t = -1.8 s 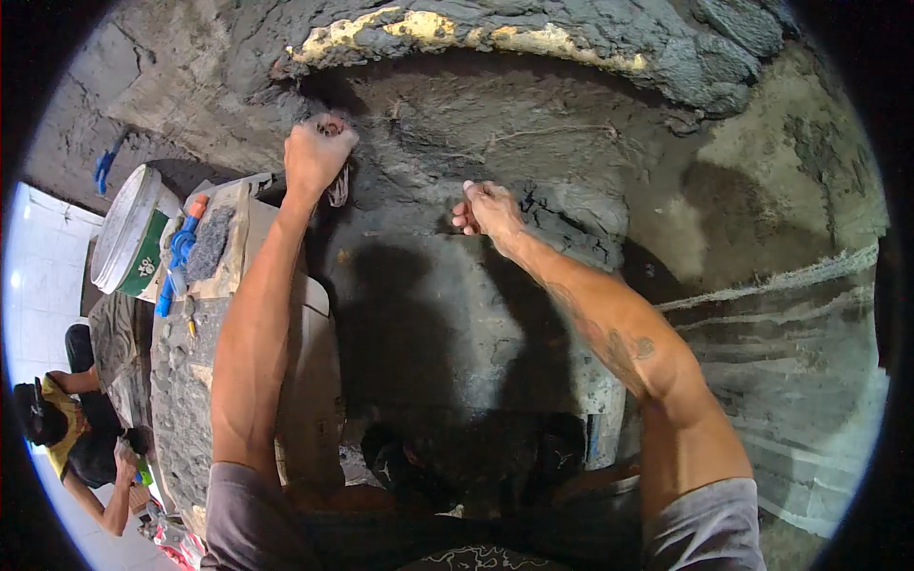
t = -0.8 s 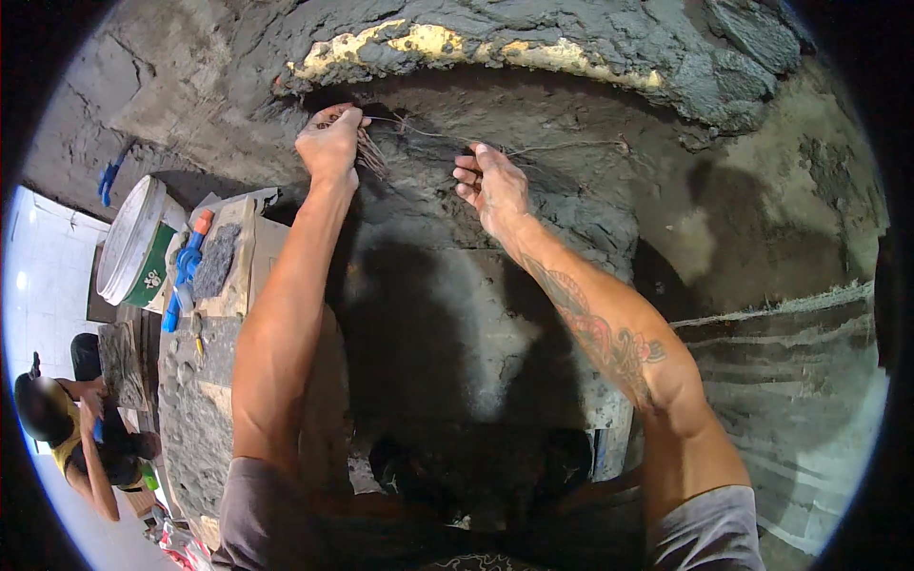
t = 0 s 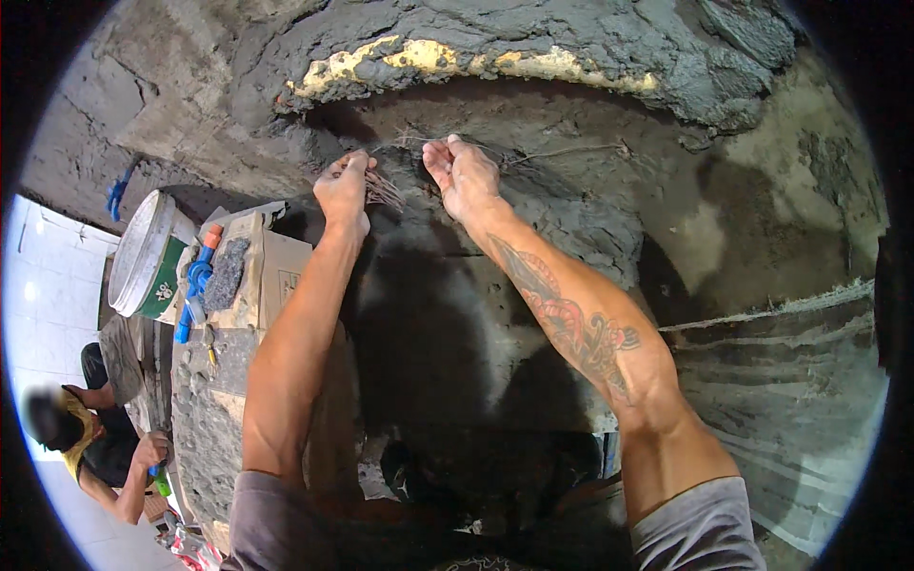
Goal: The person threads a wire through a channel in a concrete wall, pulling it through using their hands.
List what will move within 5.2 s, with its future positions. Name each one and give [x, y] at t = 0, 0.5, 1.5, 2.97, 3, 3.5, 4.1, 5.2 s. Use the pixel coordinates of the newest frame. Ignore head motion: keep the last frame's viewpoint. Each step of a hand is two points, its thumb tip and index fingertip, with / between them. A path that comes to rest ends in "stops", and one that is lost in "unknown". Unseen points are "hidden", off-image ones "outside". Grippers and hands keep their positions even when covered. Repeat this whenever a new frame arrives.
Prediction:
coil of thin metal wire: [381, 186] [434, 199] [484, 145] [343, 122] [344, 120] [417, 147] [370, 172] [427, 229]
left hand: [363, 147]/[363, 147] [405, 163]/[410, 167] [400, 131]/[406, 139] [386, 129]/[397, 128] [385, 130]/[397, 128] [381, 138]/[410, 141] [345, 195]/[362, 197] [405, 175]/[419, 187]
right hand: [454, 131]/[447, 135] [453, 141]/[444, 154] [469, 143]/[481, 139] [375, 176]/[359, 132] [372, 175]/[358, 135] [323, 231]/[325, 219] [358, 246]/[355, 239] [446, 202]/[455, 199]

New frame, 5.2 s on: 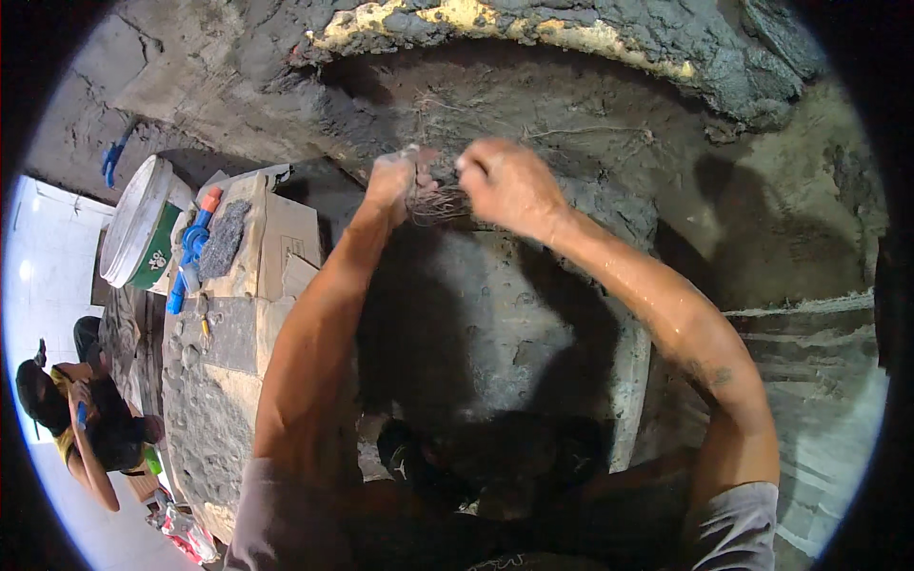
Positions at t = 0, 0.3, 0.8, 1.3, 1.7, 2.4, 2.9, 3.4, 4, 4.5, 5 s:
coil of thin metal wire: [436, 200] [475, 186] [468, 186] [522, 205] [535, 161] [618, 242] [564, 272] [583, 131] [593, 158] [588, 131] [589, 125]
left hand: [414, 143]/[429, 157] [438, 149]/[451, 155] [462, 141]/[460, 161] [459, 126]/[475, 144] [464, 118]/[488, 128] [467, 115]/[494, 125] [464, 123]/[486, 135] [445, 114]/[426, 100] [533, 162]/[556, 138] [505, 129]/[524, 109] [430, 107]/[424, 76]
right hand: [460, 172]/[468, 170] [459, 145]/[450, 162] [476, 189]/[475, 181] [500, 167]/[502, 171] [542, 181]/[552, 170] [628, 193]/[628, 206] [563, 209]/[567, 210] [594, 130]/[598, 141] [599, 164]/[615, 170] [617, 137]/[631, 148] [611, 114]/[628, 133]

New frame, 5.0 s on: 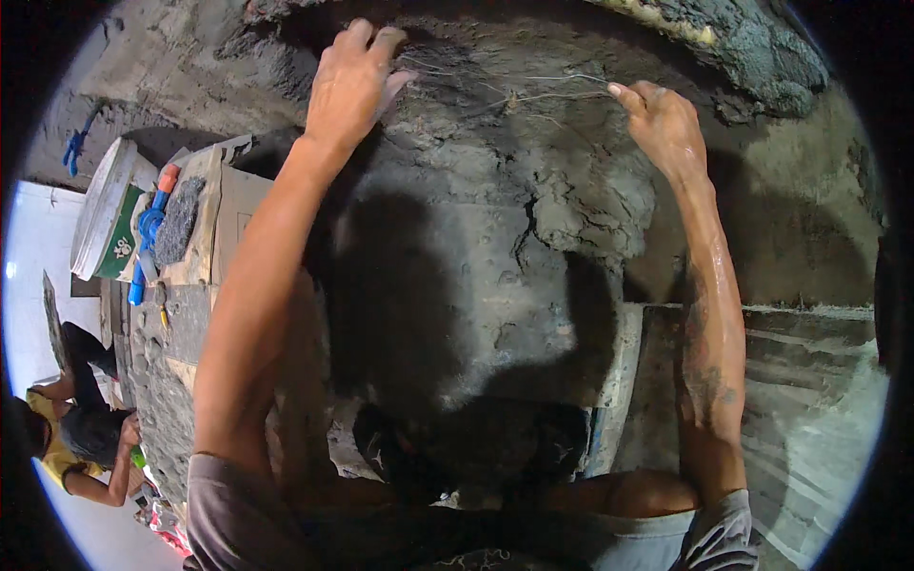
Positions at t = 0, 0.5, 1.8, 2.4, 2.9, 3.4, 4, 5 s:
coil of thin metal wire: [593, 91] [589, 101] [649, 128] [639, 130] [599, 126] [606, 111] [608, 69] [649, 110]
left hand: [412, 64]/[406, 31] [419, 64]/[408, 48] [549, 91]/[576, 73] [552, 93]/[579, 74] [546, 93]/[573, 78] [591, 106]/[578, 74] [619, 88]/[582, 48] [705, 178]/[713, 166]
right hand: [618, 82]/[635, 105] [612, 103]/[625, 122] [657, 112]/[654, 125] [648, 113]/[646, 120] [629, 103]/[619, 97] [628, 92]/[620, 89] [639, 106]/[656, 106] [633, 269]/[640, 277]

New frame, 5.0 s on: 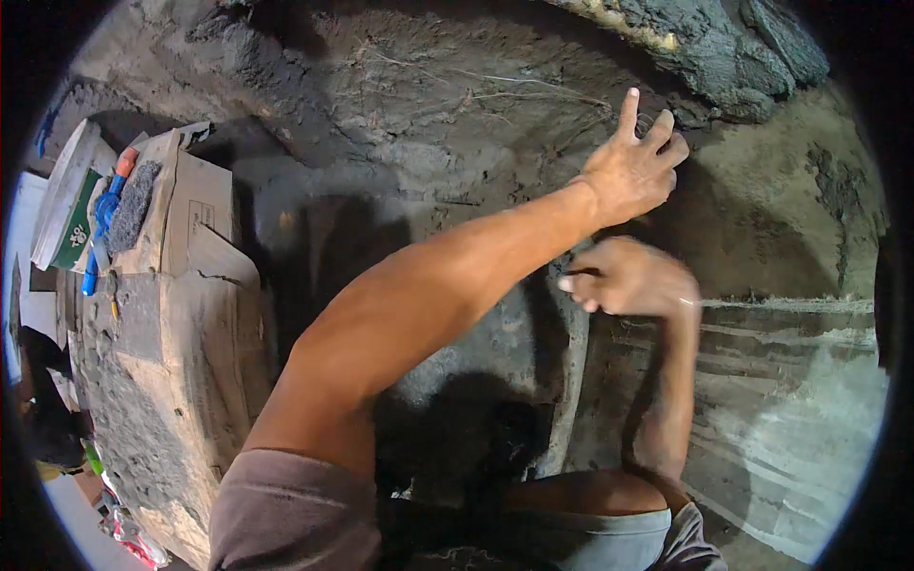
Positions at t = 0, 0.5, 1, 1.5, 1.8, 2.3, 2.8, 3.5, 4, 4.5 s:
coil of thin metal wire: [607, 114] [597, 111] [627, 146] [610, 161] [622, 165] [622, 160] [603, 159] [612, 146] [598, 140] [560, 162]
left hand: [660, 181]/[669, 170] [631, 206]/[645, 192] [583, 223]/[590, 225] [614, 119]/[609, 124] [621, 133]/[628, 126] [607, 132]/[613, 140] [594, 131]/[589, 140] [610, 119]/[596, 133] [608, 115]/[591, 124] [575, 173]/[573, 151]
right hand: [583, 267]/[590, 276] [601, 102]/[642, 103] [622, 117]/[614, 121] [623, 124]/[616, 121] [640, 127]/[627, 134] [620, 129]/[604, 148] [620, 124]/[594, 135] [609, 129]/[599, 139] [600, 119]/[586, 123] [571, 147]/[550, 144]

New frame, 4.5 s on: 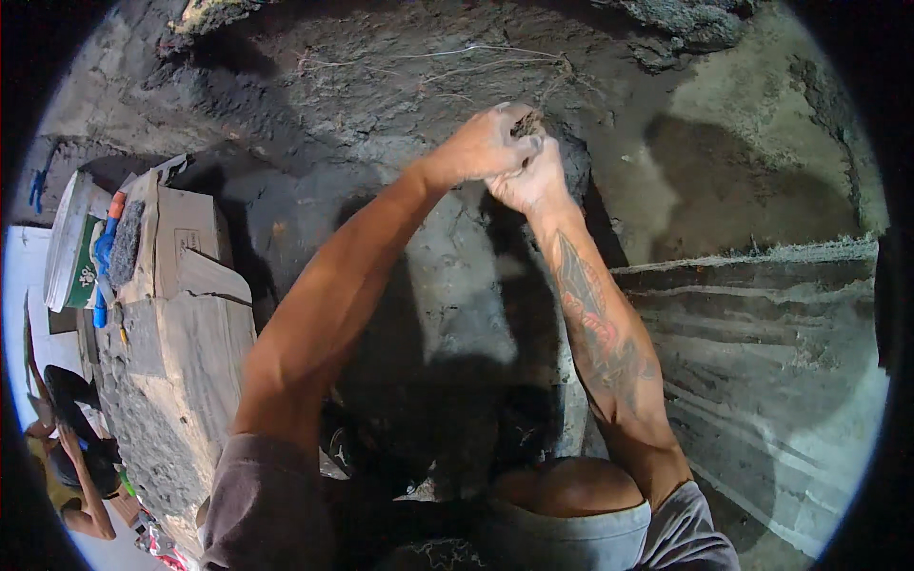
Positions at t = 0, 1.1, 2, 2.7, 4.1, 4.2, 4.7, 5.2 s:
coil of thin metal wire: [526, 128] [472, 175] [438, 188] [391, 191] [392, 179] [398, 180] [398, 174] [393, 168]
left hand: [541, 137]/[538, 116] [480, 129]/[480, 146] [426, 142]/[435, 156] [410, 176]/[418, 182] [395, 171]/[395, 170] [401, 166]/[404, 160] [419, 143]/[424, 148] [408, 135]/[414, 145]
right hand: [536, 111]/[510, 112] [531, 97]/[533, 116] [522, 132]/[532, 134] [502, 176]/[497, 171] [534, 125]/[544, 134] [539, 120]/[547, 130] [541, 115]/[543, 125] [524, 123]/[535, 132]

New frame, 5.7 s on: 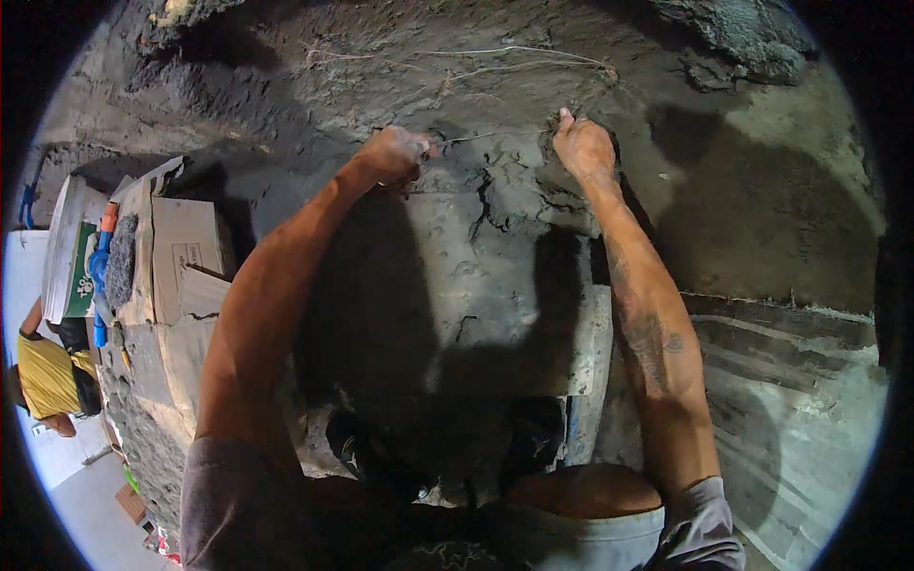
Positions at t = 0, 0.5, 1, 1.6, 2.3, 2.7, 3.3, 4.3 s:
coil of thin metal wire: [410, 168] [402, 175] [395, 174] [372, 205] [376, 189] [441, 203] [531, 229] [493, 210]
left hand: [427, 141]/[431, 152] [418, 143]/[418, 145] [372, 143]/[379, 151] [356, 172]/[345, 159] [412, 142]/[412, 148] [447, 170]/[447, 172] [588, 243]/[588, 234] [508, 186]/[512, 187]
right hand: [557, 109]/[573, 128] [443, 161]/[462, 187] [409, 144]/[400, 151] [386, 167]/[363, 178] [481, 150]/[479, 151] [519, 109]/[513, 114] [579, 119]/[591, 127] [516, 191]/[520, 191]

